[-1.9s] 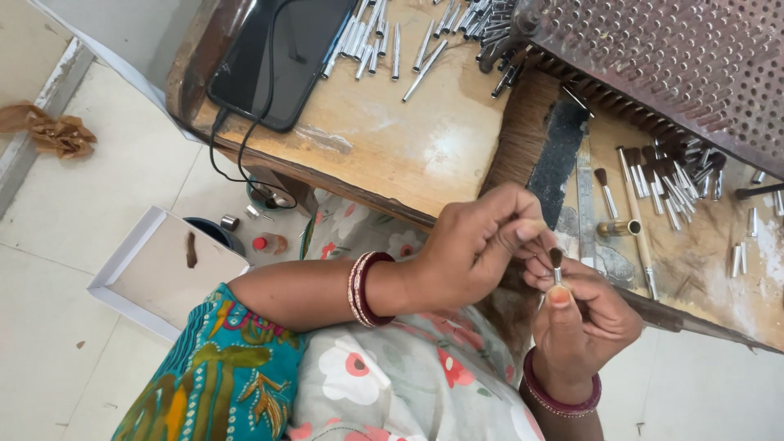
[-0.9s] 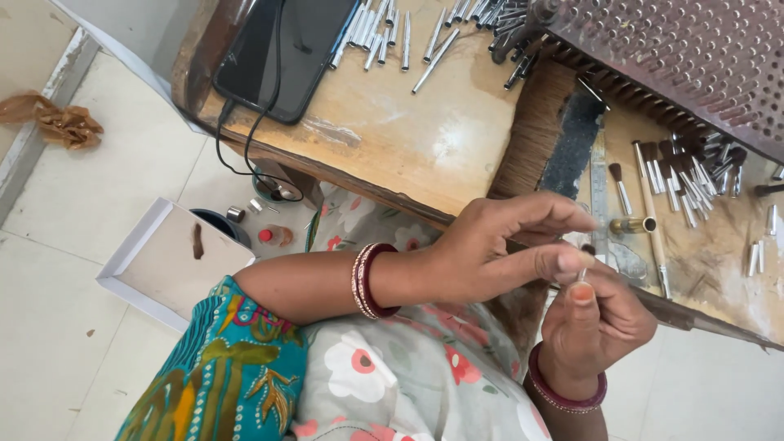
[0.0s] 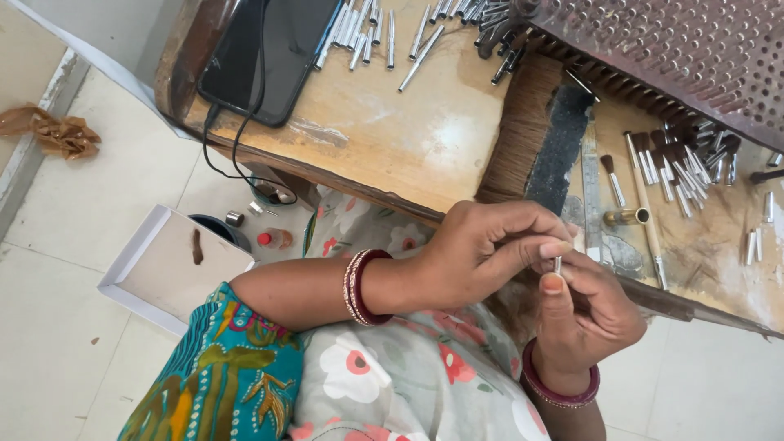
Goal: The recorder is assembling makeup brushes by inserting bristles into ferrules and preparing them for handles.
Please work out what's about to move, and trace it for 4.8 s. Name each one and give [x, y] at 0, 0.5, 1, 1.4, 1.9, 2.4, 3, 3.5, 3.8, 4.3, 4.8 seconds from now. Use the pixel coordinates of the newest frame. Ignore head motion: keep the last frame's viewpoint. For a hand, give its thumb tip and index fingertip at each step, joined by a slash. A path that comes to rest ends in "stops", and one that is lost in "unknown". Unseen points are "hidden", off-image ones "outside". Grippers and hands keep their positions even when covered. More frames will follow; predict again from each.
brush head with silver ferrule: [557, 261] [542, 260] [561, 261] [624, 280] [599, 295] [620, 286] [693, 257] stops
tuft of brown bristles: hidden hidden hidden hidden hidden hidden hidden hidden hidden [591, 206] [590, 260]
left hand: [555, 247]/[566, 235] [544, 237]/[537, 240] [556, 284]/[541, 280] [552, 305]/[554, 273] [530, 308]/[523, 303] [535, 326]/[532, 304] [540, 247]/[563, 156] [491, 175]/[491, 118] [494, 209]/[504, 184] [498, 206]/[499, 189] [574, 251]/[561, 242]
right hand: [553, 276]/[557, 267] [538, 277]/[543, 270] [546, 300]/[554, 296] [615, 308]/[629, 305] [601, 310]/[605, 309] [631, 300]/[634, 296] [550, 244]/[565, 245] [519, 218]/[532, 209] [526, 212]/[538, 223] [586, 214]/[605, 213] [562, 264]/[593, 238]

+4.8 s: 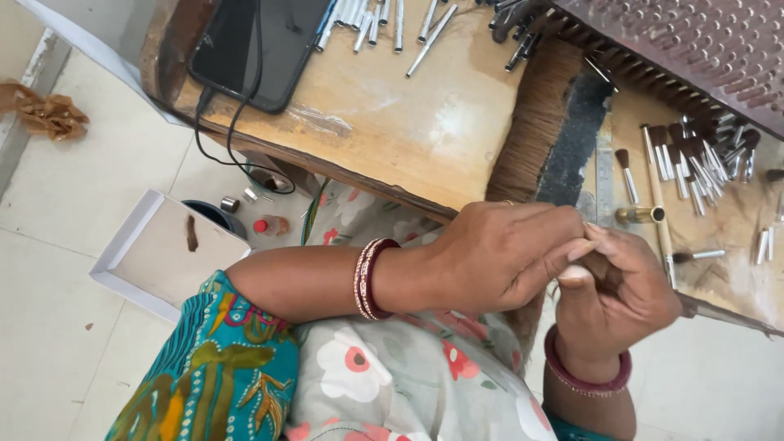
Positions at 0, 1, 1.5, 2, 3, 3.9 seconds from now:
brush head with silver ferrule: [699, 255] [699, 255] [699, 255] [699, 255] [731, 206] hidden
small brass shaping cup: [639, 214] [639, 214] [639, 214] [639, 214] [639, 214] [651, 234]
tuft of brown bristles: [593, 258] [667, 258] hidden hidden [639, 211] [639, 211]
left hand: [580, 251]/[566, 242] [605, 222]/[592, 207] [636, 217]/[698, 152] [627, 229]/[701, 158] [514, 132]/[512, 99] [523, 124]/[508, 126]
right hand: [566, 263]/[598, 237] [683, 278]/[680, 267] [666, 209]/[669, 222] [618, 231]/[668, 210] [721, 225]/[731, 216] [621, 226]/[645, 225]

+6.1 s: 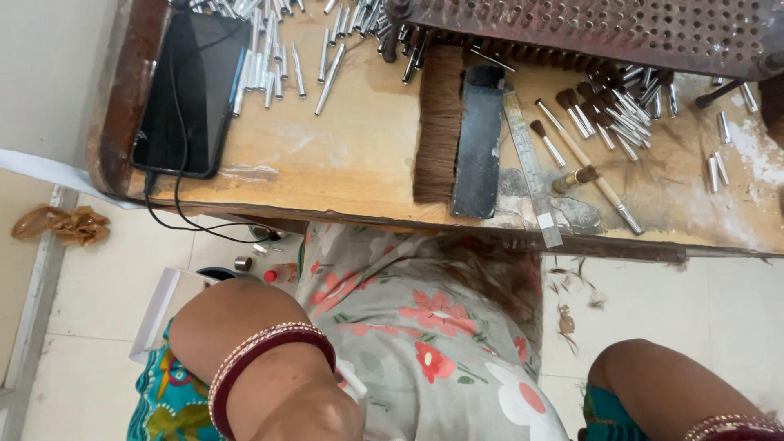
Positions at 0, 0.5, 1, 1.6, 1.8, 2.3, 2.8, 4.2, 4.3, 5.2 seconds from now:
small brass shaping cup: [572, 180] [603, 183] [603, 187] [562, 187] [537, 191] stops
tuft of brown bristles: [587, 174] [611, 178] [610, 186] [624, 194] [629, 197] [573, 227] hidden [576, 228] [568, 231] [552, 256]
silver metal ferrule: hidden hidden hidden hidden hidden hidden hidden hidden [521, 227] [517, 249]

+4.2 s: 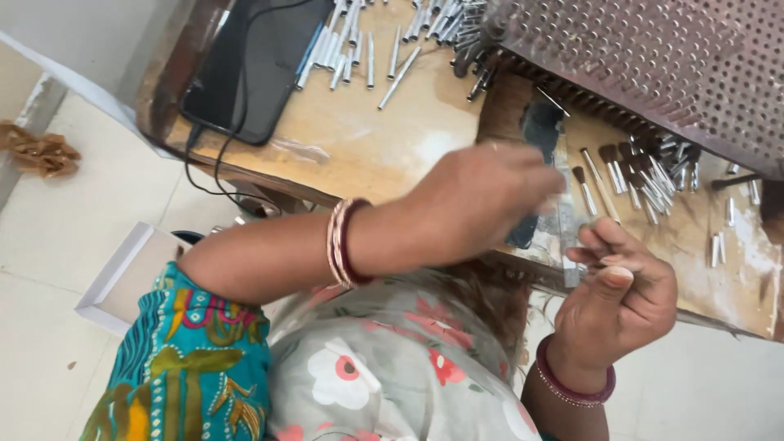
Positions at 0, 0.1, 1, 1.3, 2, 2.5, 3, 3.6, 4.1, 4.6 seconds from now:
tuft of brown bristles: [605, 263] [598, 264] [591, 285] hidden hidden hidden hidden hidden [531, 201] [544, 225]
silver metal ferrule: hidden [576, 254] [567, 273] [561, 270] [562, 278] [591, 251] [531, 193] [523, 179] [538, 219] [559, 289]
wooden rod with metal tip: [608, 205] [608, 205] [608, 205] [608, 205] [608, 205] [608, 205] [608, 205] [569, 254] [636, 209] [620, 199]
left hand: [534, 193]/[544, 176] [548, 250]/[567, 235] [546, 275]/[561, 258] [539, 264]/[552, 251] [550, 287]/[563, 267] [509, 188]/[532, 151] [527, 206]/[521, 205] [520, 192]/[518, 190] [529, 225]/[538, 217] [549, 274]/[554, 260]
right hand: [623, 272]/[613, 260] [628, 280]/[610, 268] [573, 276]/[589, 271] [566, 325]/[607, 227] [556, 367]/[625, 272] [605, 274]/[610, 258] [629, 207]/[647, 219] [589, 287]/[597, 284] [641, 268]/[654, 255] [546, 300]/[562, 280]

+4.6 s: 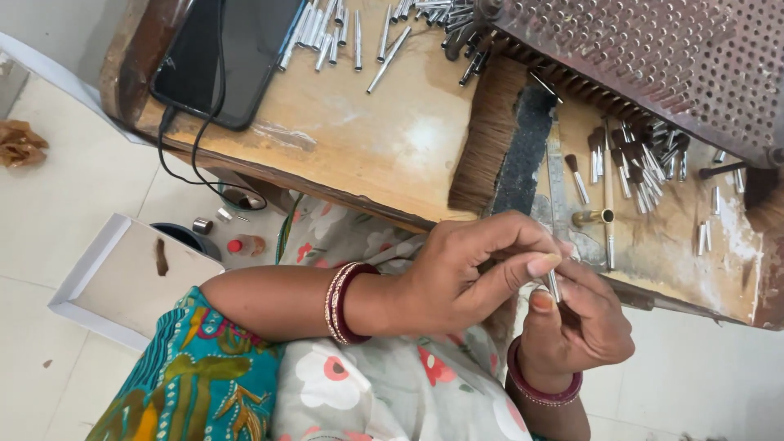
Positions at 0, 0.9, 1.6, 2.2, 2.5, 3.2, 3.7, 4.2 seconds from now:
tuft of brown bristles: [537, 220] [557, 259] [594, 273] [569, 279] [642, 238] hidden hidden hidden
silver metal ferrule: [552, 284] [546, 283] [592, 295] [571, 298] [645, 260] hidden hidden hidden
left hand: [544, 269]/[549, 255] [543, 285]/[536, 284] [541, 315]/[539, 289] [510, 310]/[497, 303] [527, 284]/[525, 266] [540, 249]/[527, 143] [468, 194]/[477, 124] [482, 214]/[481, 194]
right hand: [540, 295]/[555, 275] [513, 284]/[530, 292] [584, 301]/[598, 303] [573, 305]/[577, 303] [629, 282]/[637, 277] [531, 230]/[548, 222] [502, 226]/[511, 224] [500, 209]/[518, 210]

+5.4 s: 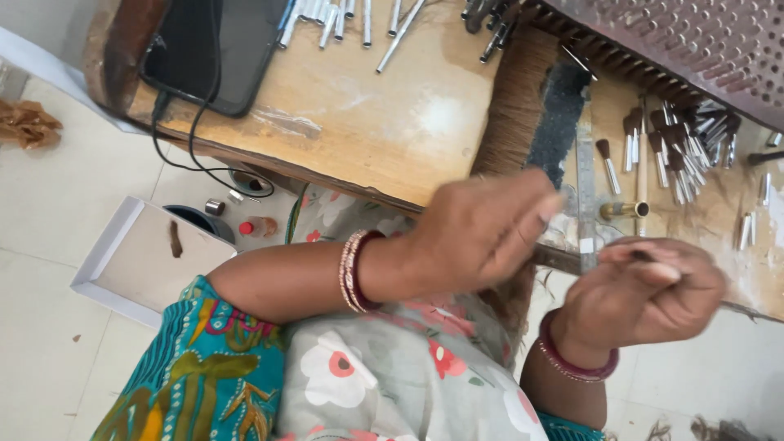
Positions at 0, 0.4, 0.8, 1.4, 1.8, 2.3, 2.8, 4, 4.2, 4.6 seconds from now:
small brass shaping cup: [624, 211] [628, 207] [632, 204] [637, 200] [640, 206] [634, 196] [625, 192] [616, 204] stops
tuft of brown bristles: [641, 256] [641, 238] [642, 222] [642, 201] [649, 213] [641, 198] hidden hidden hidden [690, 249]
left hand: [558, 209]/[546, 204] [632, 215]/[696, 146] [635, 215]/[709, 144] [582, 158]/[568, 138] [465, 90]/[458, 108] [464, 100]/[459, 106] [465, 98]/[460, 103] [602, 245]/[585, 245] [600, 225]/[585, 219] outside
right hand: [646, 261]/[645, 249] [659, 214]/[653, 222] [653, 203]/[655, 216] [607, 198]/[639, 194] [600, 203]/[626, 203] [598, 199]/[624, 204] [640, 181]/[658, 176] [606, 252]/[612, 242] [629, 259]/[635, 252] [710, 261]/[701, 252]

